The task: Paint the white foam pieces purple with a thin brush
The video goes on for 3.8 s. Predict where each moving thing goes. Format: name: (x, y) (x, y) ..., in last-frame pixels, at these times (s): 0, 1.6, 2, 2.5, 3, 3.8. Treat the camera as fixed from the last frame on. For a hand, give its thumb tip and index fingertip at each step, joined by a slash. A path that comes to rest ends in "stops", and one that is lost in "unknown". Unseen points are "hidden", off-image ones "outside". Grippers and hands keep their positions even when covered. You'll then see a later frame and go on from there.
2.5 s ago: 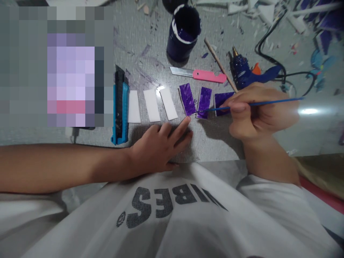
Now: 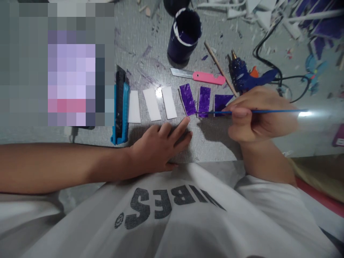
thin blue paintbrush: (250, 112) (243, 115) (243, 115) (257, 108) (243, 99) (233, 95)
right hand: (225, 117)/(227, 117) (222, 115)/(219, 115) (219, 119)/(215, 116) (245, 111)/(227, 108) (233, 99)/(224, 97) (227, 94)/(215, 95)

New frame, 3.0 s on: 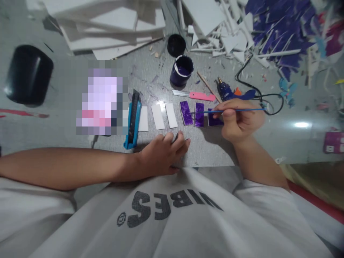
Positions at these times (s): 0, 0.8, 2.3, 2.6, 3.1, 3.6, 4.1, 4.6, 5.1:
thin blue paintbrush: (228, 111) (221, 109) (209, 57) (228, 50) (229, 82) (208, 102) (208, 104) (205, 107) (203, 108)
left hand: (176, 168)/(187, 141) (175, 167)/(184, 141) (175, 157)/(179, 131) (175, 158)/(180, 132) (171, 164)/(178, 133) (166, 166)/(179, 137) (167, 169)/(178, 141) (167, 171)/(178, 142) (166, 172)/(178, 142)
right hand: (220, 111)/(214, 110) (216, 108)/(208, 109) (201, 47)/(199, 61) (229, 31)/(216, 54) (237, 69)/(219, 81) (205, 101)/(199, 103) (201, 103)/(196, 104) (196, 105)/(193, 105) (194, 108)/(188, 108)

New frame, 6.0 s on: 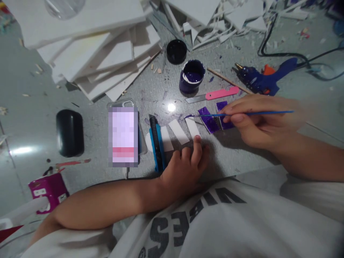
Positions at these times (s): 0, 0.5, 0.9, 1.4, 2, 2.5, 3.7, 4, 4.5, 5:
thin blue paintbrush: (241, 114) (233, 117) (235, 117) (238, 116) (241, 112) (249, 109) (241, 113) (237, 118) (236, 116) (237, 114)
right hand: (222, 115)/(217, 114) (216, 117)/(212, 120) (218, 119)/(214, 118) (220, 118)/(215, 118) (223, 113)/(217, 113) (228, 111)/(223, 112) (223, 115)/(217, 117) (219, 118)/(214, 121) (216, 119)/(214, 121) (219, 118)/(214, 118)

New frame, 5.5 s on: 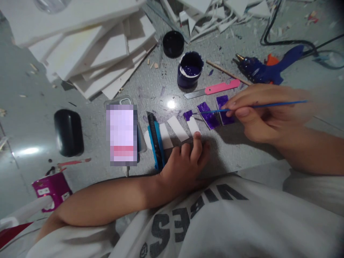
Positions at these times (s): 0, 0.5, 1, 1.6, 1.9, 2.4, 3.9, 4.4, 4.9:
thin blue paintbrush: (248, 108) (243, 109) (249, 102) (253, 104) (243, 110) (242, 111) hidden (251, 106) (242, 113)
right hand: (225, 111)/(220, 112) (226, 111)/(221, 114) (231, 105)/(224, 108) (232, 108)/(224, 109) (224, 113)/(219, 115) (225, 111)/(219, 114) unknown

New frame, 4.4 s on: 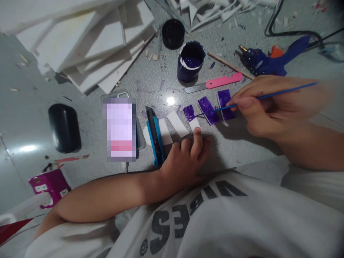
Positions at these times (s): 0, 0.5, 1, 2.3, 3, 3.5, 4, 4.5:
thin blue paintbrush: (254, 100) (245, 107) (246, 107) (254, 102) (250, 98) (249, 97) (249, 96) (250, 93)
right hand: (227, 102)/(225, 107) (224, 111)/(218, 115) (225, 109)/(219, 113) (231, 105)/(222, 109) (229, 103)/(220, 107) (228, 101)/(220, 101) (228, 101)/(219, 100) (232, 97)/(224, 94)

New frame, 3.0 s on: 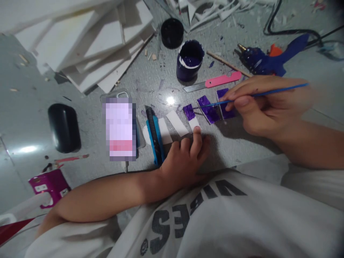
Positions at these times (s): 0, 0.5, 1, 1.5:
right hand: (228, 102)/(219, 106) (227, 100)/(219, 100) (227, 99)/(218, 99) (231, 96)/(223, 93)

